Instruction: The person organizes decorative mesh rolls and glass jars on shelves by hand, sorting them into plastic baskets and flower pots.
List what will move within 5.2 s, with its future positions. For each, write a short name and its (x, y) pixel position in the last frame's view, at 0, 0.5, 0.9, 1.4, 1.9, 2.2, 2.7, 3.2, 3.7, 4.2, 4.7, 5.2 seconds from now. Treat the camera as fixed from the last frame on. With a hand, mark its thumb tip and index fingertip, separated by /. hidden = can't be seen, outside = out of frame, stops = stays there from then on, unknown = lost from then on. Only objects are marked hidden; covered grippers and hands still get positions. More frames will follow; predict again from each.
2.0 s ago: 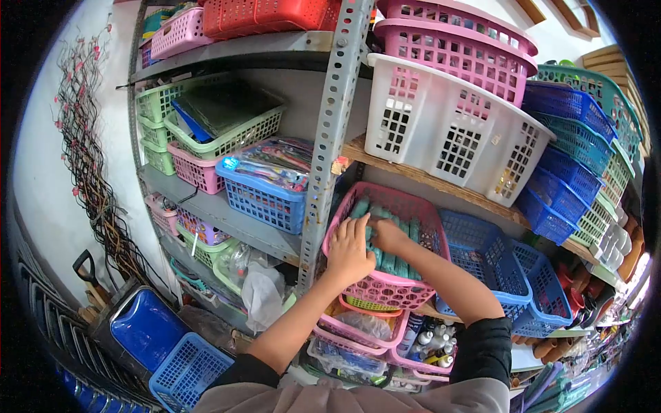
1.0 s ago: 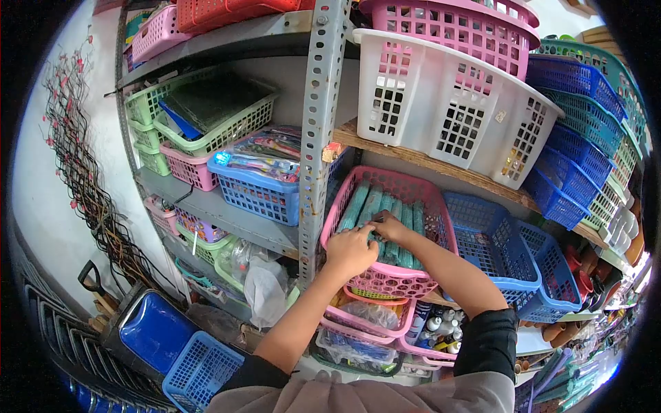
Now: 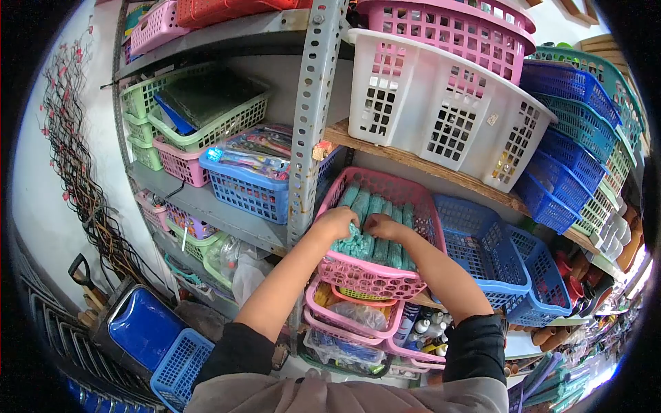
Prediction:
left hand: (346, 239)/(355, 226) (346, 229)/(352, 219) (346, 239)/(353, 225) (345, 252)/(350, 237) (356, 233)/(353, 224) (447, 254)/(450, 243) (543, 386)/(546, 385) outside outside unknown
right hand: (366, 232)/(363, 223) (369, 244)/(345, 240) (370, 247)/(349, 245) (371, 235)/(359, 231) (370, 245)/(361, 230) (446, 273)/(447, 269) (546, 406)/(549, 400) unknown

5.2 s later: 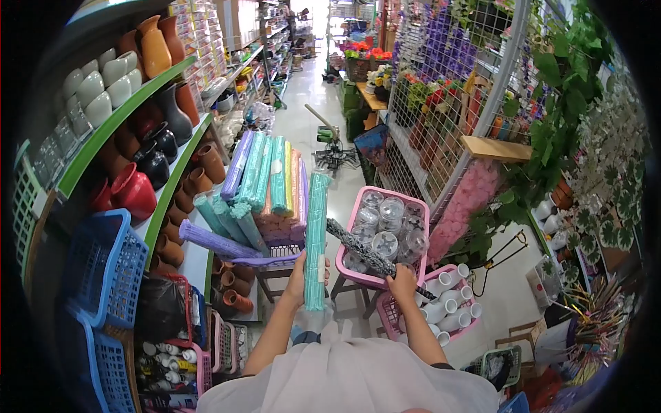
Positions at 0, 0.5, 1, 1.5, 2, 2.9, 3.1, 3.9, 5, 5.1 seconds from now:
teal mesh roll: (316, 242) (333, 242) (346, 244) (347, 250) (357, 252) (354, 246) (352, 247) (365, 253) stops
gray fluffy duster: (370, 255) (361, 254) (339, 286) (388, 247) (379, 260) (369, 282) (388, 253) (375, 280) (385, 279) (388, 291)
left hand: (302, 250)/(327, 254) (320, 248)/(340, 253) (332, 253)/(351, 262) (334, 258)/(350, 266) (345, 263)/(351, 249) (337, 256)/(346, 246) (337, 256)/(353, 253) (346, 265)/(354, 264) (352, 267)/(368, 278) (352, 266)/(366, 277)
right hand: (388, 277)/(396, 267) (403, 296)/(408, 289) (396, 304)/(399, 291) (416, 292)/(425, 282) (420, 298)/(427, 288) (414, 303)/(419, 294) (416, 300)/(421, 291) (414, 315)/(421, 301) (423, 316)/(428, 312) (429, 317)/(435, 314)

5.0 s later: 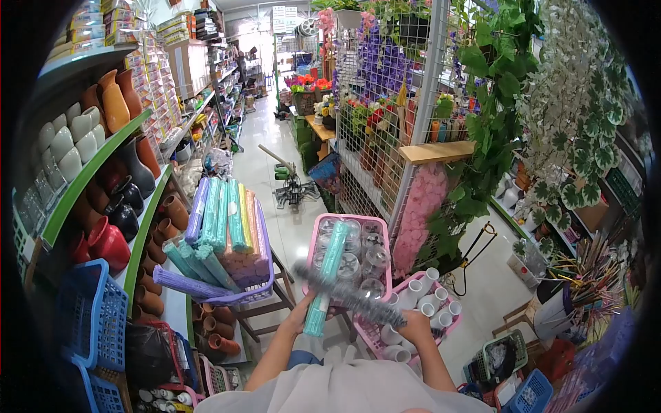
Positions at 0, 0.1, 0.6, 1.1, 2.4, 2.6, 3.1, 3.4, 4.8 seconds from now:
teal mesh roll: (327, 277) (328, 274) (340, 282) (327, 280) (276, 352) (262, 393) outside hidden hidden
gray fluffy duster: (349, 295) (355, 307) (386, 272) (375, 255) (329, 283) stops
left hand: (313, 289)/(332, 297) (314, 289)/(330, 296) (325, 289)/(336, 284) (312, 293)/(317, 284) (278, 378)/(263, 352) outside/(247, 399) outside unknown
right hand: (394, 323)/(399, 319) (401, 323)/(407, 319) (411, 319)/(416, 316) (397, 298)/(405, 293) (284, 315)/(273, 315) (257, 357)/(251, 355) outside unknown

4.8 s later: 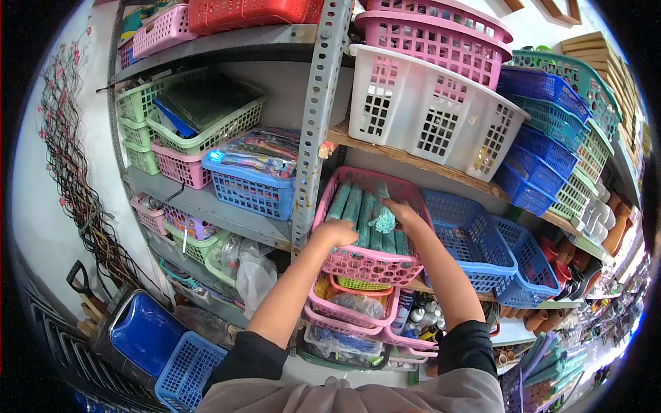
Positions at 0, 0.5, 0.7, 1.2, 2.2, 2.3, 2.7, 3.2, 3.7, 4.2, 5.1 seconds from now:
teal mesh roll: (382, 211) (364, 216) (365, 216) (364, 214) (371, 220) (371, 220) (371, 220) (371, 220) hidden hidden hidden
purple mesh roll: (537, 353) (537, 353) (537, 353) (537, 353) (537, 353) (537, 353) (537, 353) (537, 353) (537, 353) (540, 365) (546, 396)
left hand: (353, 235)/(349, 227) (352, 235)/(356, 223) (351, 236)/(354, 227) (354, 234)/(353, 220) (359, 214)/(368, 212) (374, 224)/(382, 222) (494, 330)/(503, 332) (522, 367)/(526, 368) (529, 362)/(529, 351) (537, 372)/(537, 360) (546, 390)/(555, 384)
right hand: (382, 199)/(385, 201) (354, 220)/(371, 210) (354, 221)/(375, 210) (361, 243)/(372, 214) (415, 269)/(423, 251) (432, 287)/(440, 271) (492, 354)/(499, 344) (517, 403)/(518, 400) outside outside (536, 401)/(542, 403)

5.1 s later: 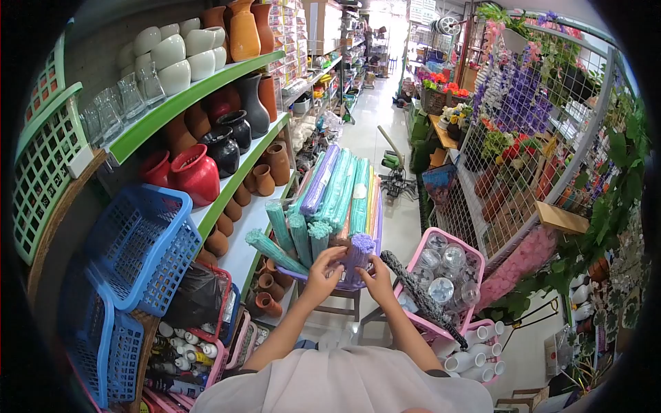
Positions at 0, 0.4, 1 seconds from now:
purple mesh roll: (357, 258) (373, 253) (373, 253)
left hand: (342, 268)/(342, 250) (324, 258)/(306, 242) (335, 260)/(323, 249)
right hand: (355, 271)/(365, 258) (368, 271)/(384, 258) (432, 306)/(435, 304)

